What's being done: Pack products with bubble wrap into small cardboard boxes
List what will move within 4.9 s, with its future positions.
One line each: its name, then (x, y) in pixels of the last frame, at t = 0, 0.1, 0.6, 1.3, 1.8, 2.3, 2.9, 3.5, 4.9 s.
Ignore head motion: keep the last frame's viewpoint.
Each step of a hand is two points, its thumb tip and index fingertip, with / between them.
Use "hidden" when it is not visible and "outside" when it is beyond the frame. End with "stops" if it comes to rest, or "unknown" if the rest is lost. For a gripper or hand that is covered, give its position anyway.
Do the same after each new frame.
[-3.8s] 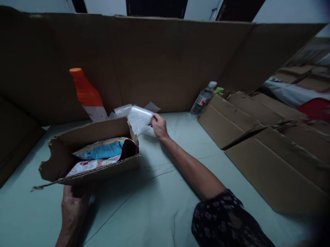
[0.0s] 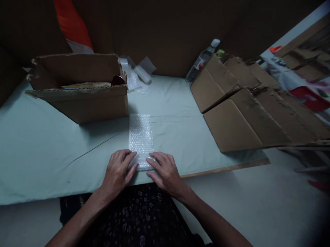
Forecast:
cardboard box with blue and white snack packets: (82, 89) (82, 89) (82, 89) (82, 89) (82, 89) (82, 89) (88, 115) (82, 110) (61, 114)
bubble wrap strip: (141, 144) (140, 144) (139, 147) (144, 153) (135, 161) (146, 147) (83, 100) (90, 106) (90, 106)
left hand: (135, 163)/(137, 153) (135, 169)/(139, 159) (131, 169)/(137, 159) (126, 162)/(122, 148) (134, 165)/(132, 157) (86, 115)/(74, 88) (67, 147)/(76, 138) (51, 139)/(1, 114) (52, 150)/(7, 125)
right hand: (149, 169)/(145, 160) (149, 167)/(144, 162) (148, 166)/(145, 161) (152, 160)/(149, 156) (150, 163)/(149, 156) (150, 144)/(149, 143) (89, 96)/(96, 97) (127, 70)/(128, 71) (97, 118)/(97, 112)

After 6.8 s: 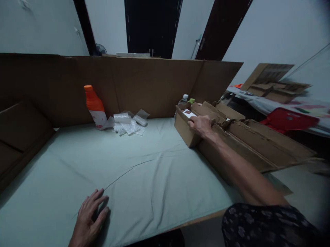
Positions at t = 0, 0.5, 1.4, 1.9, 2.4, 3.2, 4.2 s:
cardboard box with white carton: hidden (126, 168) (106, 150) (99, 144) stops
bubble wrap sheet: (131, 128) (131, 128) (130, 120) (149, 134) (152, 188) (139, 193) hidden
curled bubble wrap piece: hidden hidden hidden hidden hidden (132, 124) (142, 137)
left hand: (105, 206)/(107, 198) (103, 201)/(94, 186) unknown

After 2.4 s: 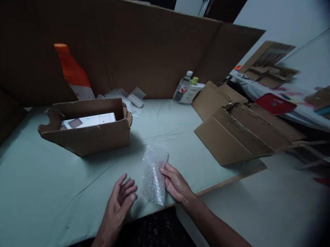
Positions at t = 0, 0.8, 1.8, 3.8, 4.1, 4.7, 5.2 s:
bubble wrap sheet: (155, 174) (140, 179) hidden (151, 145) (150, 148) (146, 172) (144, 168)
curled bubble wrap piece: hidden (129, 105) (142, 121) (134, 111) (134, 114) stops
right hand: (159, 169)/(156, 163) (152, 145)/(151, 135) (154, 136)/(149, 135) (140, 108)/(134, 99) (163, 165)/(154, 154) (153, 196)/(145, 172) (151, 191)/(146, 183)

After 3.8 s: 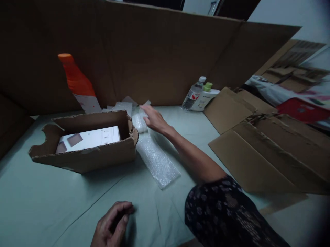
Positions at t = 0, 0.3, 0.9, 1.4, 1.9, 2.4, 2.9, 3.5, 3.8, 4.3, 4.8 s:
bubble wrap sheet: (157, 161) (156, 165) (151, 199) (149, 192) (149, 204) (140, 213) (145, 219) (121, 119) (128, 124) (125, 130) (122, 131)
right hand: (146, 119)/(139, 109) (172, 189)/(161, 173) (160, 237)/(150, 200) (157, 228)/(151, 215) (157, 221)/(151, 206) (147, 222)/(143, 208) (146, 221)/(145, 209) (121, 127)/(129, 111) (128, 125)/(124, 117) (123, 134)/(127, 129) (124, 131)/(124, 130)

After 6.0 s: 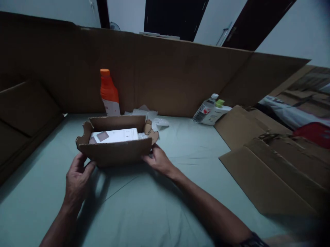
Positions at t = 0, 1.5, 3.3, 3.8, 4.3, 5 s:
cardboard box with white carton: (118, 142) (54, 154) (62, 117) stops
cardboard box with red snack packets: (263, 178) (263, 178) (263, 178) (316, 200) (177, 196) (119, 147)
left hand: (97, 158)/(88, 148) (35, 178)/(33, 176) unknown
right hand: (144, 154)/(144, 144) (100, 191)/(92, 179) (102, 197)/(103, 184) (286, 163)/(289, 167) (200, 225)/(188, 210) (156, 169)/(150, 151)

